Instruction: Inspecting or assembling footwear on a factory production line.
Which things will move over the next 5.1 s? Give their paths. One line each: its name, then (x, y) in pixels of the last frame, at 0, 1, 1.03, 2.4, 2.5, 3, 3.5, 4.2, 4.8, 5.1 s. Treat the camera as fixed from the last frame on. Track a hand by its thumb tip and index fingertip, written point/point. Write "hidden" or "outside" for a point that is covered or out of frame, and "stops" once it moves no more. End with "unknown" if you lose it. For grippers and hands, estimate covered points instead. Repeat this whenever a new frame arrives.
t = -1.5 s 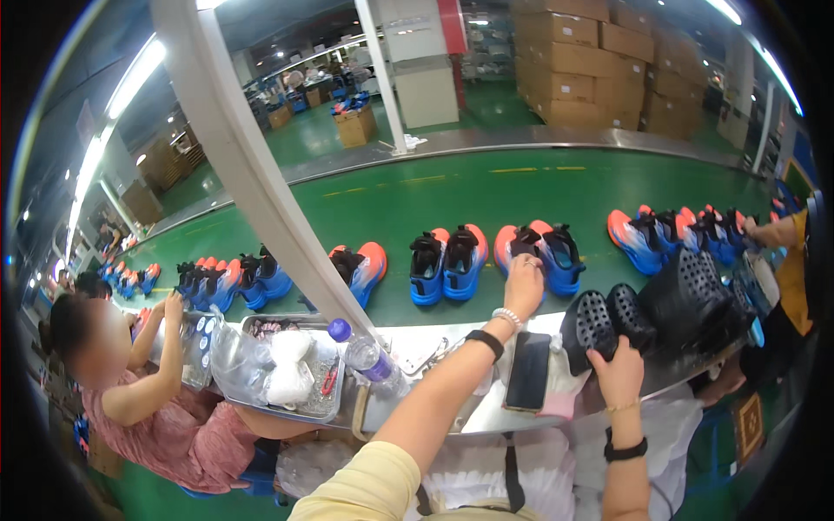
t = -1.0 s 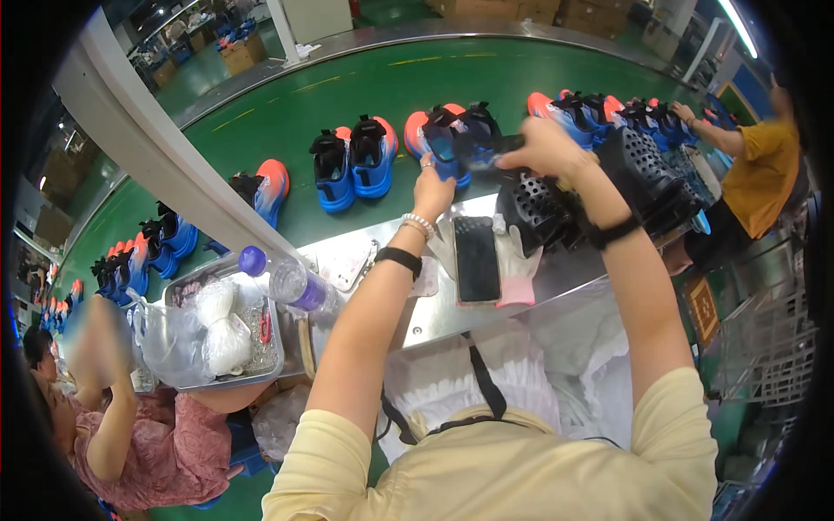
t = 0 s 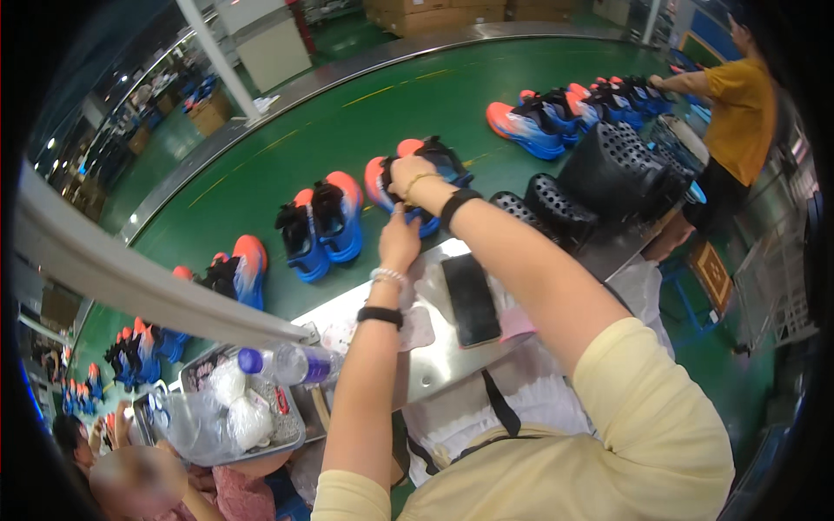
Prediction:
blue and coral sneaker: (391, 193) (394, 200) (394, 201) (366, 210) (366, 210) (366, 210) (366, 210) (356, 196) (337, 203) (312, 240)
blue and coral sneaker: (440, 163) (440, 163) (440, 163) (407, 184) (405, 182) (399, 176) (401, 186) (403, 189) (377, 189) (348, 213)
blue and coral sneaker: (524, 130) (524, 130) (524, 130) (524, 130) (524, 130) (524, 130) (524, 130) (498, 141) (441, 172) (435, 178)
blue and coral sneaker: (551, 117) (551, 117) (551, 117) (551, 117) (551, 117) (551, 117) (551, 117) (524, 122) (476, 159) (471, 160)
black perforated shoe insert: (559, 208) (559, 212) (557, 213) (433, 168) (430, 167) (414, 168) (400, 173) hidden hidden hidden
left hand: (419, 219)/(404, 206) (385, 195)/(359, 176) (387, 196)/(362, 176) (441, 213)/(430, 192) (441, 214)/(430, 193) (436, 216)/(422, 203) (428, 206)/(412, 206) (400, 229)/(379, 217) (393, 232)/(371, 213) (423, 193)/(413, 181)
right hand: (399, 190)/(403, 178) (578, 225)/(587, 200) (575, 230)/(586, 202) (437, 168)/(452, 148) (427, 170)/(443, 161) (420, 184)/(423, 173) (403, 184)/(410, 175) (510, 106)/(517, 105) (467, 150)/(469, 145) (489, 179)/(483, 156)

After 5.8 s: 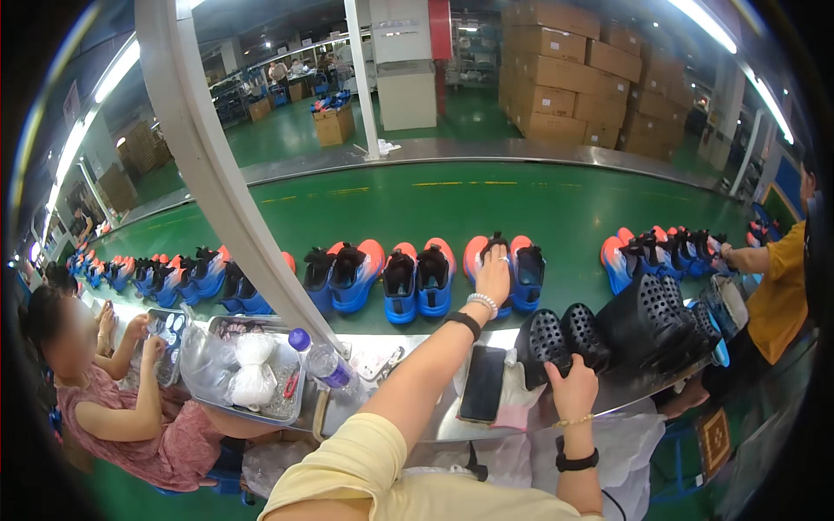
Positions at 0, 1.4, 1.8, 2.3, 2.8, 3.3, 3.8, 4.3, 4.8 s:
blue and coral sneaker: (482, 267) (466, 271) (464, 270) (461, 280) (460, 268) (444, 272) stops
blue and coral sneaker: (525, 274) (525, 274) (525, 274) (525, 274) (525, 274) (509, 278) (499, 275) (480, 284) (475, 269)
black perforated shoe insert: (545, 345) (476, 262) (473, 261) (466, 265) hidden hidden hidden hidden hidden
black perforated shoe insert: (585, 336) (585, 336) (585, 336) (585, 336) (587, 339) (589, 341) (576, 284) (482, 267) (476, 259)
left hand: (500, 268)/(501, 246) (487, 304)/(474, 288) (481, 300)/(473, 288) (477, 308)/(472, 293) (483, 292)/(487, 272) (503, 268)/(501, 248) (491, 286)/(484, 285) (484, 311)/(482, 294) (481, 301)/(474, 293)
right hand: (548, 367)/(576, 358) (477, 275)/(483, 270) (474, 272)/(482, 269) (464, 272)/(474, 268) (550, 322)/(555, 300) (587, 367)/(613, 346) (577, 308)/(599, 289) (481, 275)/(490, 268) (482, 267)/(485, 267)

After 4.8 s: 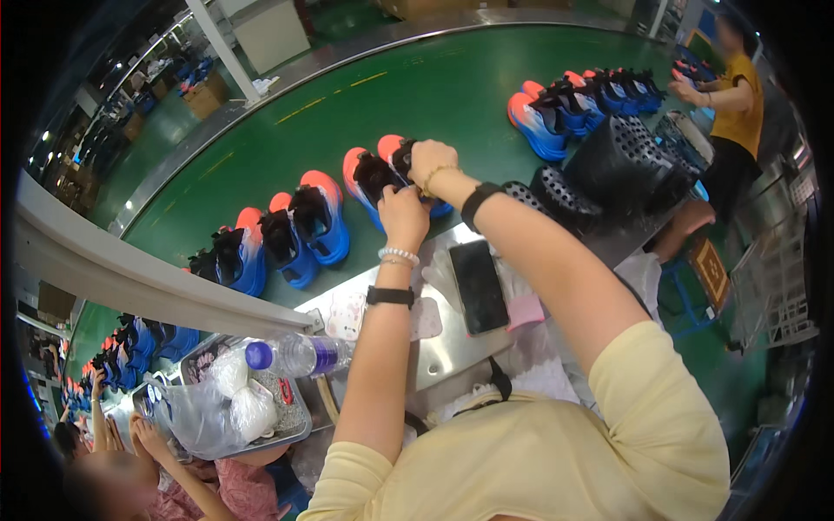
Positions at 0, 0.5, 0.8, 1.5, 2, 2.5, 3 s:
blue and coral sneaker: (369, 182) (369, 182) (369, 182) (358, 203) (346, 211) stops
blue and coral sneaker: (410, 169) (409, 175) (408, 177) (393, 188) stops
left hand: (431, 202)/(419, 196) (431, 204)/(421, 199) (428, 205)/(420, 198) (362, 213)/(348, 202) (353, 202)/(329, 179) (348, 199)/(315, 182) (359, 225)/(344, 220)
right hand: (417, 164)/(420, 163) (416, 185)/(423, 172) (402, 174)/(412, 165) (452, 206)/(453, 208) (573, 231)/(568, 227) (527, 245)/(519, 240) (401, 214)/(411, 192)

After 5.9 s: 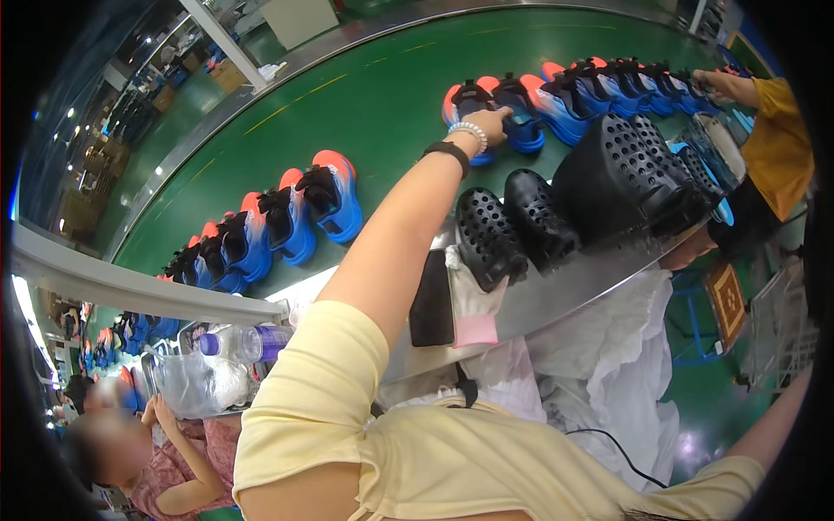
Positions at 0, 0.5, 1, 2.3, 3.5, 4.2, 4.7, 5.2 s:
blue and coral sneaker: (467, 117) (448, 124) (408, 155) (396, 163) (384, 171) (370, 175) (358, 179) (351, 183)
blue and coral sneaker: (517, 115) (494, 121) (442, 152) (390, 174) stops
black perforated shoe insert: (490, 237) (490, 237) (490, 237) (484, 237) (388, 151) (368, 163) (354, 165) hidden
left hand: (503, 136)/(510, 115) (500, 146)/(480, 125) (444, 173)/(439, 150) (399, 159)/(395, 131) (391, 203)/(385, 183) (385, 214)/(374, 201) (392, 214)/(381, 196) (345, 215)/(337, 197)

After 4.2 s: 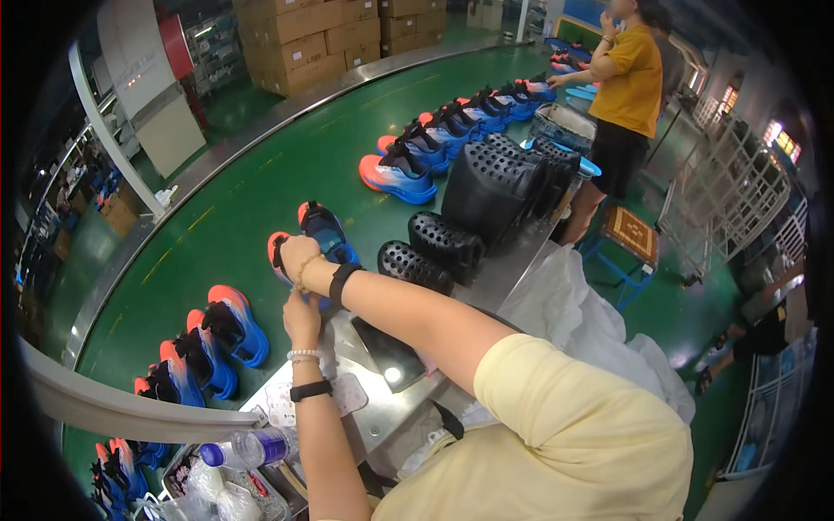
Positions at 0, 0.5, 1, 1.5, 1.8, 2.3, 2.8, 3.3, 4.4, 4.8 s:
blue and coral sneaker: (291, 264) (282, 271) (276, 278) (227, 321) stops
blue and coral sneaker: (327, 236) (327, 236) (327, 236) (325, 241) (313, 252) (296, 263) (290, 262) (292, 263) (251, 291) (251, 291)
blue and coral sneaker: (397, 178) (397, 178) (397, 178) (397, 178) (397, 178) (397, 178) (397, 178) (397, 178) (397, 178) (355, 198)
blue and coral sneaker: (414, 156) (414, 156) (414, 156) (414, 156) (414, 156) (414, 156) (414, 156) (414, 156) (414, 156) (381, 166)
black perforated shoe insert: (446, 245) (446, 245) (442, 243) (444, 239) (401, 195) (303, 244) (295, 243) (289, 245) hidden hidden
left hand: (316, 292)/(302, 285) (323, 290)/(307, 279) (280, 307)/(267, 293) (330, 263)/(314, 252) (339, 258)/(320, 255) (335, 268)/(320, 261) (327, 273)/(316, 267) (320, 272)/(309, 269) (353, 191)/(350, 189) (412, 197)/(398, 160)
right hand: (292, 266)/(293, 259) (287, 265)/(295, 258) (449, 243)/(451, 215) (457, 258)/(467, 225) (421, 221)/(429, 189) (306, 246)/(313, 228) (310, 266)/(309, 247) (293, 254)/(298, 244) (425, 292)/(427, 277) (433, 297)/(436, 286)

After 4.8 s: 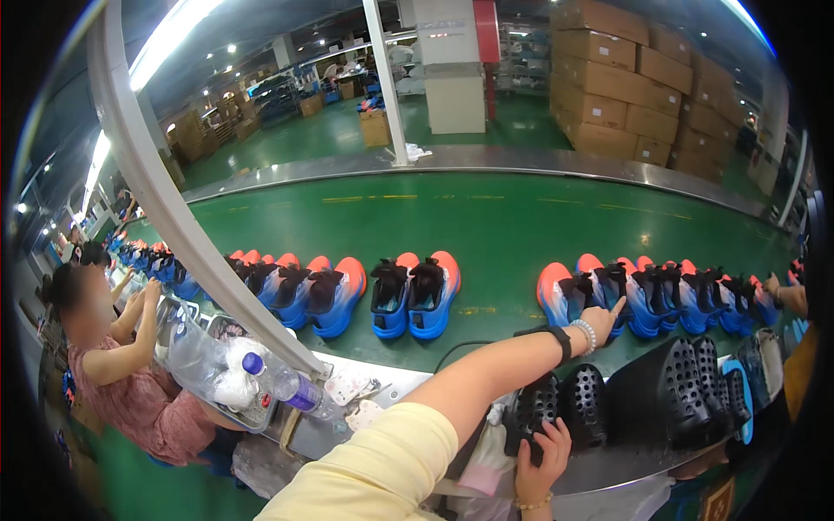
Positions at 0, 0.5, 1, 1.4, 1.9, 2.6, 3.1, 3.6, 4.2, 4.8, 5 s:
blue and coral sneaker: (562, 297) (552, 292) (469, 301) (476, 307) (460, 308) (456, 307) (454, 303) (430, 301) stops
blue and coral sneaker: (603, 289) (592, 295) (498, 308) (474, 316) (474, 316) (474, 316) (474, 316) (474, 316) (476, 322) (457, 324) (456, 321)
black perforated shoe insert: (534, 410) (534, 410) (535, 404) (550, 406) (482, 308) (481, 298) (461, 289) hidden hidden hidden hidden
black perforated shoe insert: (585, 405) (585, 405) (585, 405) (585, 405) (585, 405) (585, 405) (585, 405) (585, 405) (593, 399) (478, 307) (480, 299)
left hand: (605, 338)/(622, 293) (599, 329)/(588, 317) (513, 337)/(507, 317) (494, 349)/(489, 333) (473, 345)/(460, 317) (469, 348)/(465, 333) (462, 347)/(457, 330) (473, 366)/(479, 357) (486, 349)/(484, 332) (484, 346)/(480, 332) (481, 348)/(477, 334)
right hand: (526, 443)/(538, 439) (534, 438)/(543, 434) (541, 429)/(568, 411) (547, 424)/(582, 415) (487, 319)/(512, 323) (465, 312)/(487, 304) (450, 305)/(468, 299) (600, 419)/(629, 394) (586, 425)/(620, 407) (470, 303)/(490, 293) (475, 314)/(488, 305)

